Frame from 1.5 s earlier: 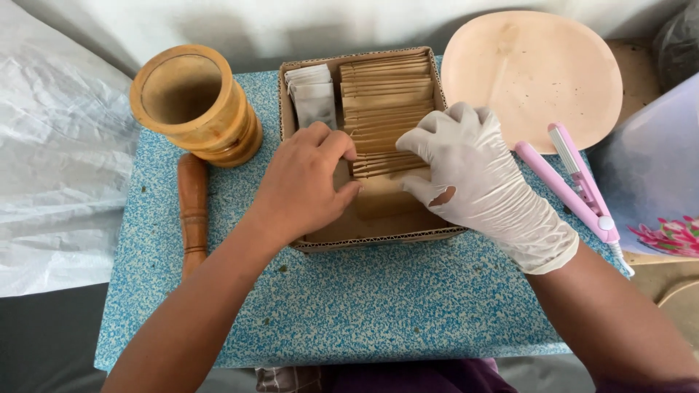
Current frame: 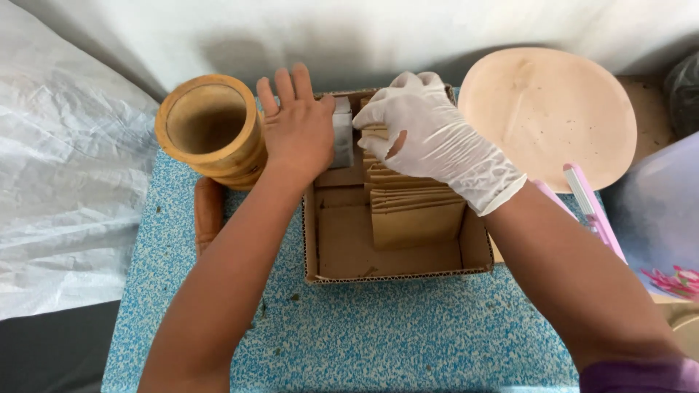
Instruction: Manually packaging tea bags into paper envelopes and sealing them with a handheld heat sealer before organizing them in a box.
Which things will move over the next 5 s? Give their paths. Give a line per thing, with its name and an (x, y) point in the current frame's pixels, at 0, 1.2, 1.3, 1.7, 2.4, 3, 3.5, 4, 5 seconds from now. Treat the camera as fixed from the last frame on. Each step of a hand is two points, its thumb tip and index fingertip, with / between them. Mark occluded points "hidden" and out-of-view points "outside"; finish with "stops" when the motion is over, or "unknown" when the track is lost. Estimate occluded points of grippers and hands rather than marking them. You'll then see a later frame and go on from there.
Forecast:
white tea bag with string: hidden hidden hidden hidden hidden hidden (336, 121) (370, 126) (420, 181)
left hand: (309, 140)/(319, 126) (321, 110)/(317, 128) (320, 108)/(317, 123) (320, 108)/(318, 118) (317, 104)/(316, 109) (312, 110)/(313, 120) (316, 118)/(313, 97) (357, 121)/(349, 66) (415, 170)/(411, 145)
right hand: (363, 145)/(355, 127) (356, 128)/(357, 111) (357, 126)/(357, 110) (349, 129)/(356, 109) (349, 114)/(353, 106) (340, 120)/(351, 117) (345, 104)/(337, 91) (391, 106)/(381, 80) (453, 146)/(429, 121)

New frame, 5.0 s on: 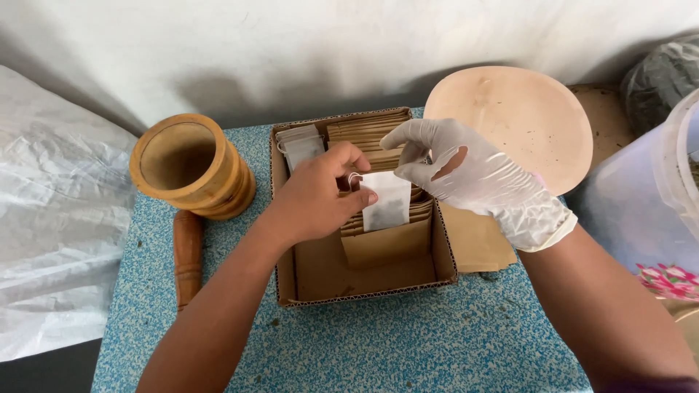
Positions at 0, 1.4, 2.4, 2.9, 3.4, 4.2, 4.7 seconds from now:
white tea bag with string: (386, 200) (362, 182) (362, 182) (362, 182) (383, 196) (382, 196) (365, 196)
pink handheld heat sealer: (536, 202) (536, 202) (563, 234) (504, 187) (410, 158) (407, 166) (390, 170)
left hand: (369, 193)/(365, 169) (554, 265)/(549, 152) (545, 224)/(564, 204) (472, 210)/(490, 157) (362, 210)/(343, 190) (359, 195)/(352, 199) (337, 194)/(336, 195)
right hand: (403, 168)/(380, 145) (533, 209)/(510, 165) (576, 251)/(584, 220) (499, 213)/(506, 158) (407, 170)/(400, 170) (404, 163)/(400, 174) (396, 174)/(385, 157)

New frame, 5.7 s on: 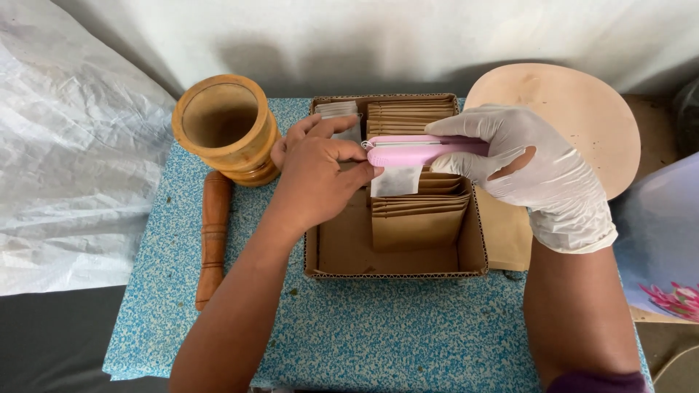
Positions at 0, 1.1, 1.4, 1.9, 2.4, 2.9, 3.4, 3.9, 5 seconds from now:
white tea bag with string: (395, 178) (366, 164) (360, 161) (359, 159) (362, 159) (365, 157) (367, 157) stops
pink handheld heat sealer: (430, 151) (400, 144) (394, 141) (392, 136) (395, 135) (395, 132) (397, 132) stops
left hand: (380, 169)/(374, 174) (359, 142)/(357, 142) (350, 136)/(354, 137) (347, 133)/(350, 134) (349, 136)/(352, 130) (350, 137)/(353, 143) (349, 138)/(353, 133) (348, 138)/(354, 129) (353, 145)/(351, 111)
right hand: (438, 152)/(429, 135) (401, 157)/(403, 119) (393, 163)/(401, 111) (392, 149)/(409, 117) (389, 144)/(422, 123) (387, 148)/(397, 96) (390, 147)/(403, 91) (390, 149)/(400, 100) (397, 151)/(407, 111)

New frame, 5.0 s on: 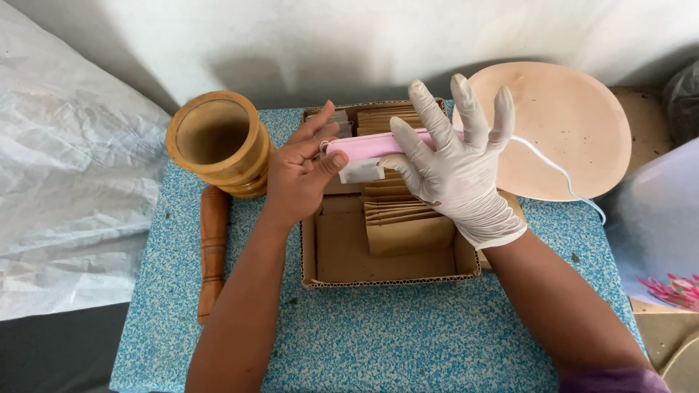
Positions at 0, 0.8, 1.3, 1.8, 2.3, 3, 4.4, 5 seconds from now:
left hand: (343, 157)/(340, 123) (342, 157)/(339, 121) (341, 156)/(348, 149) (342, 156)/(343, 165) (343, 155)/(342, 165) (344, 156)/(348, 157) (345, 154)/(342, 169) (343, 153)/(345, 164)

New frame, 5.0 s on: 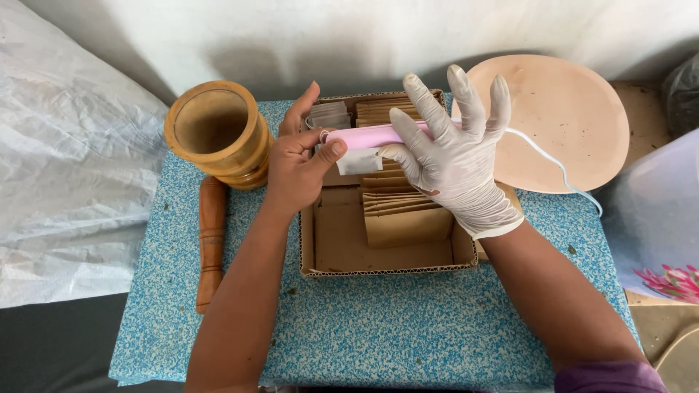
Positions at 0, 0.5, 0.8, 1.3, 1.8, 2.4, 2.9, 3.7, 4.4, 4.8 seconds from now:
left hand: (341, 140)/(343, 153) (342, 141)/(341, 155) (343, 142)/(343, 155) (341, 141)/(344, 146) (340, 141)/(346, 140) (340, 140)/(347, 142) (342, 140)/(347, 135) (342, 141)/(344, 147) stops

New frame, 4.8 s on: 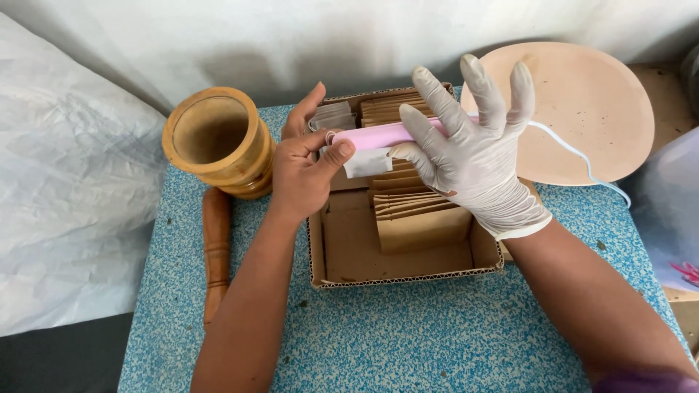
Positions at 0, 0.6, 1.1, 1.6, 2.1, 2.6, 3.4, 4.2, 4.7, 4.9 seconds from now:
left hand: (348, 144)/(350, 149) (347, 143)/(350, 148) (349, 141)/(348, 156) (348, 139)/(352, 128) (349, 142)/(340, 163) (349, 142)/(352, 153) (350, 142)/(351, 151) (351, 143)/(344, 164) (352, 144)/(351, 157) (352, 143)/(354, 153)
right hand: (390, 150)/(406, 108) (393, 148)/(403, 105) (396, 148)/(405, 103) (396, 142)/(404, 105) (398, 147)/(404, 108) (388, 155)/(403, 102) (388, 154)/(406, 100) (385, 154)/(396, 98) stops

